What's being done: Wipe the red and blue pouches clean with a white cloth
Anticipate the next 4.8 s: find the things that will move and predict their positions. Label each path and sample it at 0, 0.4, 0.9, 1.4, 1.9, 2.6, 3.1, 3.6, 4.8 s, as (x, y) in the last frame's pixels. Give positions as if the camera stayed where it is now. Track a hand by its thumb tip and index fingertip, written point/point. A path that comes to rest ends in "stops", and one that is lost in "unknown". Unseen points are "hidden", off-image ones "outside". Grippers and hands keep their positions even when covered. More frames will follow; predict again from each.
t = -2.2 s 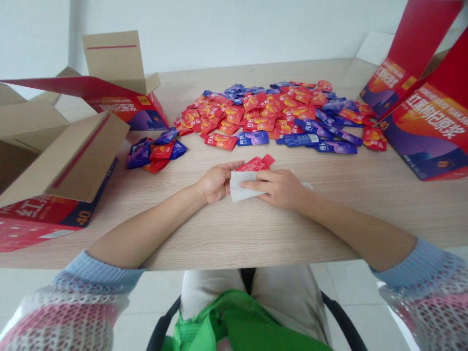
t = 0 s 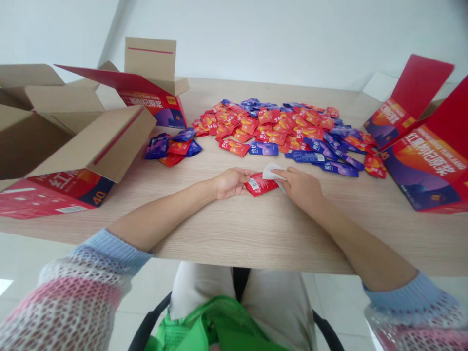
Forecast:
white cloth: (273, 174) (273, 170) (267, 176) (259, 179) (271, 173) (251, 192) (273, 183) (271, 170) (278, 168)
right hand: (280, 179)/(272, 171) (283, 175)/(273, 164) (270, 182)/(263, 172) (271, 184)/(259, 173) (276, 179)/(268, 170) (261, 198)/(247, 193) (283, 186)/(270, 180) (278, 178)/(268, 170) (288, 171)/(275, 165)

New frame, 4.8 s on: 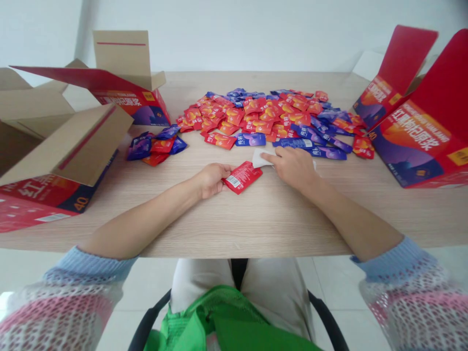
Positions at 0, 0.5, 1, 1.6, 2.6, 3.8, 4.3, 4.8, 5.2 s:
white cloth: (263, 158) (242, 177) (274, 154) (245, 174) (265, 157) (263, 161) (263, 154) (267, 148) (254, 164)
red pouch: (244, 176) (242, 164) (242, 166) (233, 179) (164, 135) (166, 146) stops
red pouch: (220, 140) (220, 140) (220, 140) (220, 140) (220, 140) (221, 142) (247, 157) (257, 180) (255, 182)
left hand: (233, 177)/(244, 172) (232, 174)/(243, 163) (232, 170)/(241, 164) (239, 167)/(245, 168) (156, 146)/(152, 145) (224, 149)/(224, 136) (243, 160)/(249, 158) (252, 179)/(272, 181) (252, 183)/(265, 169)
right hand: (273, 160)/(261, 155) (254, 178)/(237, 177) (287, 157)/(267, 157) (258, 173)/(240, 169) (273, 161)/(266, 154) (270, 165)/(263, 157) (270, 158)/(262, 151) (274, 154)/(267, 145) (262, 170)/(252, 162)

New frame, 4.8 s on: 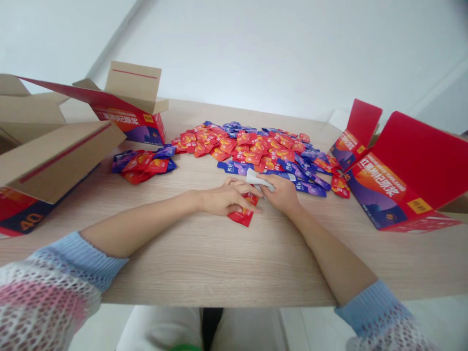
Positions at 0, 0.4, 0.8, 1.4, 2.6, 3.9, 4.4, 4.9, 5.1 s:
white cloth: (256, 178) (242, 193) (232, 218) (242, 201) (228, 209) (232, 216) (246, 196) (236, 201) (246, 193)
red pouch: (244, 211) (241, 213) (235, 203) (227, 214) (231, 219) (225, 204) (228, 210) (228, 215) (228, 210)
left hand: (239, 209)/(258, 214) (239, 213)/(253, 199) (223, 228)/(243, 194) (221, 236)/(239, 201) (226, 236)/(237, 190) (229, 232)/(231, 187) stops
right hand: (262, 185)/(257, 176) (249, 201)/(240, 191) (245, 221)/(226, 217) (258, 203)/(239, 198) (240, 209)/(223, 208) (243, 211)/(227, 216) (261, 196)/(242, 192) (250, 202)/(230, 203) (260, 195)/(244, 190)

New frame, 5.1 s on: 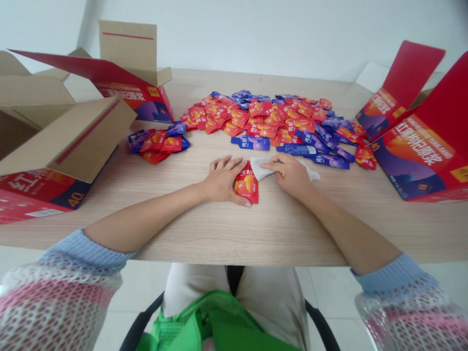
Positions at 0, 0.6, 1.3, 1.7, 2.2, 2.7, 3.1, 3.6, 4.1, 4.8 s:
white cloth: (263, 168) (250, 190) (259, 176) (255, 175) (263, 175) (255, 171) (272, 164) (250, 189) (267, 194) (275, 168)
left hand: (249, 204)/(248, 161) (248, 206)/(248, 163) (249, 206)/(248, 162) (250, 206)/(249, 163) (250, 205)/(249, 162) (250, 205)/(247, 162) (251, 203)/(248, 163) (250, 204)/(248, 162) (248, 207)/(256, 167) (247, 206)/(253, 162)
right hand: (277, 169)/(260, 165) (257, 188)/(241, 193) (269, 174)/(253, 174) (259, 177)/(247, 173) (271, 174)/(255, 174) (260, 170)/(246, 168) (282, 161)/(265, 156) (255, 188)/(237, 190) (275, 189)/(256, 202) (284, 167)/(267, 166)

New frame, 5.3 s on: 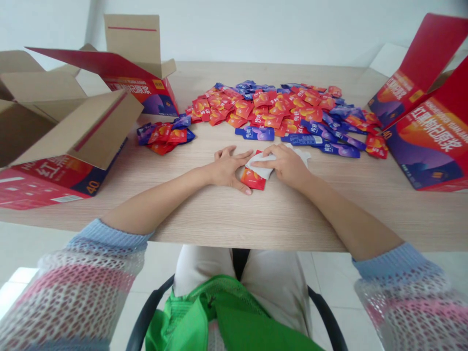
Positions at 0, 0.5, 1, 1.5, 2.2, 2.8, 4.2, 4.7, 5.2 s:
white cloth: (262, 165) (266, 163) (269, 162) (264, 163) (273, 162) (266, 167) (269, 156) (276, 151) (256, 167)
red pouch: (254, 175) (253, 175) (253, 172) (252, 174) (253, 173) (252, 175) (241, 149) (260, 165) (249, 177)
left hand: (250, 194)/(259, 158) (249, 193)/(258, 158) (249, 192)/(258, 155) (250, 193)/(258, 156) (250, 193)/(258, 156) (250, 193)/(258, 155) (228, 135)/(236, 147) (248, 163)/(244, 168) (242, 171)/(249, 133)
right hand: (270, 163)/(253, 165) (275, 161)/(258, 160) (277, 159)/(264, 159) (278, 159)/(259, 161) (286, 158)/(271, 161) (278, 164)/(261, 165) (271, 160)/(269, 148) (284, 151)/(273, 138) (262, 174)/(252, 159)

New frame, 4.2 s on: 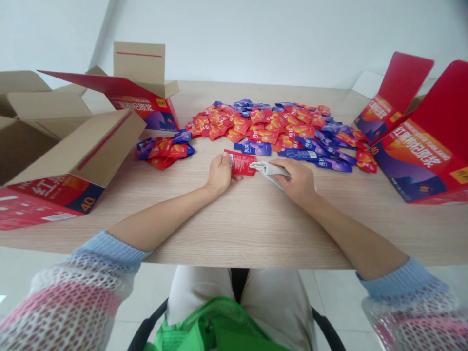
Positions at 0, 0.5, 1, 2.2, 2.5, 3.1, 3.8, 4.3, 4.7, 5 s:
white cloth: (269, 172) (275, 166) (256, 181) (264, 181) (272, 171) (264, 176) (274, 171) (262, 177) (256, 195) (264, 195)
red pouch: (241, 164) (260, 180) (249, 191) (253, 196) (256, 191) (255, 184) (255, 185) (253, 189) (253, 182) (252, 184)
left hand: (229, 151)/(236, 161) (249, 178)/(244, 182) (242, 185)/(249, 149) (241, 204)/(259, 172) (244, 207)/(262, 171) (252, 199)/(255, 170) (250, 207)/(258, 170) stops
right hand: (271, 175)/(269, 164) (283, 166)/(272, 154) (262, 189)/(252, 174) (258, 185)/(254, 191) (271, 174)/(266, 179) (277, 176)/(259, 175) (278, 170)/(267, 164) (273, 180)/(255, 179) (265, 194)/(245, 203) (267, 194)/(258, 207)

